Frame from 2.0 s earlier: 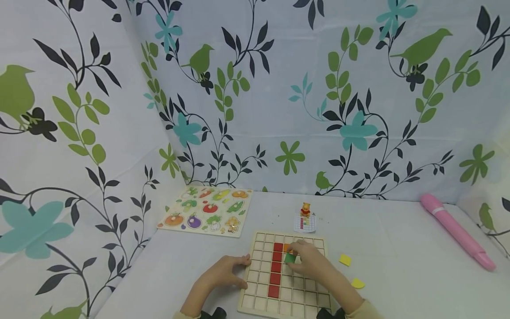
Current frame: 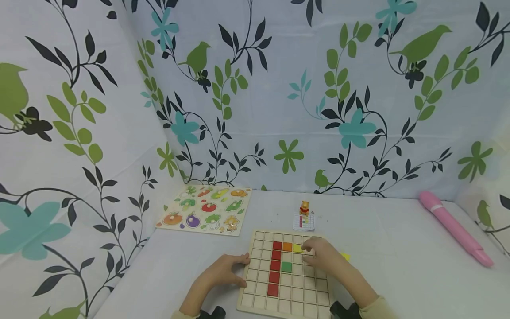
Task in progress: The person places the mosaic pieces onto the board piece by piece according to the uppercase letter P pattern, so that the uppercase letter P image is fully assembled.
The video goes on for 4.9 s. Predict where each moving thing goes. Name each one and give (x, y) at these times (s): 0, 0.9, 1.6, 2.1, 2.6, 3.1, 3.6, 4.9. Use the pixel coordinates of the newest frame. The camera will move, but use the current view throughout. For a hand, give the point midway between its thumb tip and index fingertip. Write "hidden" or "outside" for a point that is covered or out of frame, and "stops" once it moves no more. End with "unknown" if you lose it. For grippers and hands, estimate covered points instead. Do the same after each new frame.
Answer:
yellow quarter-circle tile: (357, 281) (357, 281) (356, 279) (356, 281) (352, 281) (335, 272) (309, 260) (296, 267)
right hand: (298, 253) (341, 256) (348, 278) (349, 283) (345, 282) (328, 274) (302, 262) (289, 266)

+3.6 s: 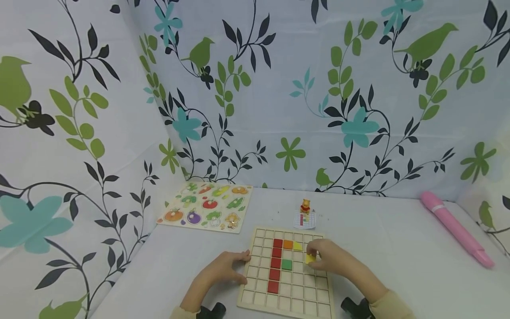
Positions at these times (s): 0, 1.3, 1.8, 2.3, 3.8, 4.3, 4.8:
yellow quarter-circle tile: (310, 259) (297, 265) stops
yellow square tile: (345, 256) (345, 256) (345, 256) hidden (333, 253) (316, 251) (302, 254)
right hand: (303, 260) (290, 264) (299, 253) (328, 246) (327, 254) (311, 251) (297, 255)

